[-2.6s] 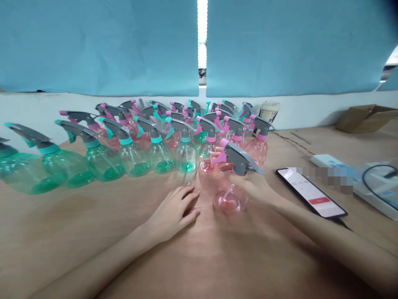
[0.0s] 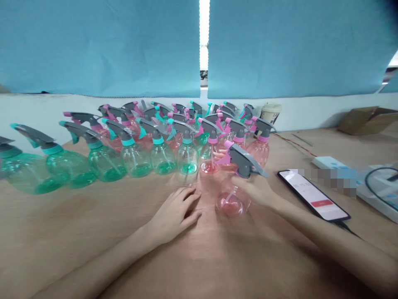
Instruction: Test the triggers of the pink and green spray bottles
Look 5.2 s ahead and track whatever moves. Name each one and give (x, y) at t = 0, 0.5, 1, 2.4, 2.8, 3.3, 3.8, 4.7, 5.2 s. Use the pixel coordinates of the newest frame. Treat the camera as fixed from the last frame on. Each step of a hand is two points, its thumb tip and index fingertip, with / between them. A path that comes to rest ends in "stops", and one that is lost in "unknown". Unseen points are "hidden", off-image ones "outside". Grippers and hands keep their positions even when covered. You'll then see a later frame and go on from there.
left hand: (200, 212)/(203, 196) (200, 212)/(203, 196) (200, 212)/(203, 196) (200, 212)/(203, 196) (200, 212)/(203, 195) (200, 211)/(203, 195) (200, 212)/(203, 196) (217, 219)/(211, 181) (245, 216)/(232, 185)
right hand: (233, 176)/(233, 176) (234, 176)/(234, 176) (234, 175)/(234, 174) (235, 177)/(239, 178) (232, 175)/(226, 162) (234, 175)/(232, 175) (234, 175)/(234, 174) (224, 174)/(219, 167) (230, 171)/(224, 170)

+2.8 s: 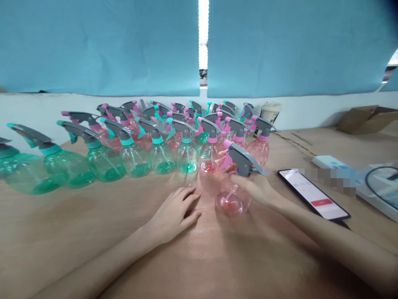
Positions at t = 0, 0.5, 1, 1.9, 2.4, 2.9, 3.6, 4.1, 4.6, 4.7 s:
pink spray bottle: (236, 189) (237, 189) (237, 190) (235, 191) (233, 186) (242, 190) (303, 139) (280, 145) stops
left hand: (200, 212)/(203, 195) (200, 211)/(203, 195) (200, 212)/(202, 196) (217, 219)/(210, 181) (245, 216)/(231, 184) (256, 218)/(233, 181) (278, 205)/(273, 173) (268, 201)/(271, 182) (267, 201)/(276, 188) (268, 203)/(278, 193)
right hand: (232, 175)/(226, 161) (234, 175)/(232, 175) (234, 175)/(234, 173) (223, 174)/(219, 166) (230, 170)/(224, 170) (243, 177)/(242, 177) (301, 141)/(300, 138) (278, 146)/(280, 137) (282, 151)/(289, 136) (285, 151)/(292, 139)

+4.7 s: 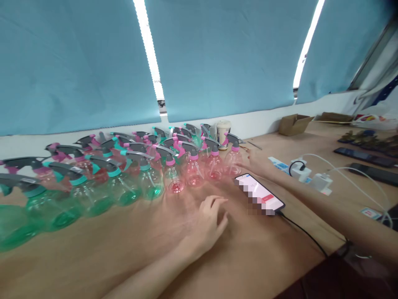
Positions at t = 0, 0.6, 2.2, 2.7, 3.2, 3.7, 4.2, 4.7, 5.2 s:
green spray bottle: outside outside outside outside (61, 291) (191, 231) (180, 212) (179, 207) (181, 207)
left hand: (223, 215)/(229, 204) outside/(143, 283) outside unknown
right hand: (233, 164)/(239, 152) (79, 278)/(80, 262) outside outside (101, 274)/(108, 230) (185, 211)/(179, 188) (184, 197)/(170, 184) (184, 197)/(171, 187) (182, 193)/(171, 185)

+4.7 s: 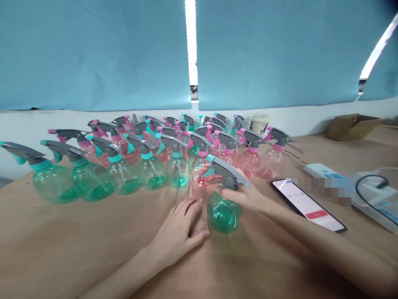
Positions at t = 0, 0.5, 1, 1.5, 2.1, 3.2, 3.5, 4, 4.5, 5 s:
right hand: (222, 191)/(208, 177) (220, 186)/(208, 175) (222, 186)/(210, 172) (222, 185)/(221, 182) (226, 185)/(227, 184) (226, 187)/(223, 183) (227, 187)/(225, 186) (228, 188)/(227, 186) (227, 188)/(223, 185) (226, 186)/(229, 188)

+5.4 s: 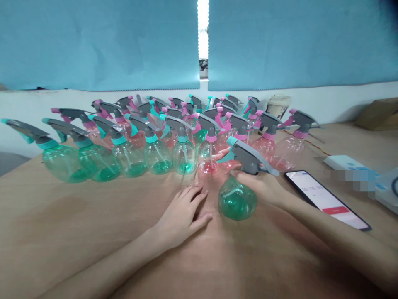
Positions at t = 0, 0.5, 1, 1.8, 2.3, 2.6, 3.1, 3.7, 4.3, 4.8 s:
right hand: (236, 174)/(241, 178) (237, 174)/(232, 172) (239, 174)/(240, 179) (235, 174)/(222, 163) (238, 172)/(237, 173) (239, 174)/(239, 174) (239, 176)/(237, 174) (238, 173)/(244, 177) (237, 172)/(234, 169) (237, 173)/(229, 167)

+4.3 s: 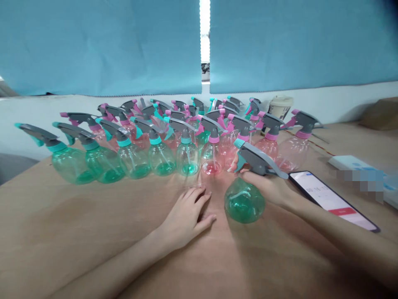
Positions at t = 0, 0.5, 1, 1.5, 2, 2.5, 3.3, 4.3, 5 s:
right hand: (241, 172)/(238, 169) (241, 173)/(233, 168) (236, 174)/(238, 172) (237, 174)/(238, 173) (237, 174)/(238, 176) (238, 174)/(228, 165) (240, 174)/(237, 171) (238, 173)/(230, 167) (239, 173)/(231, 168)

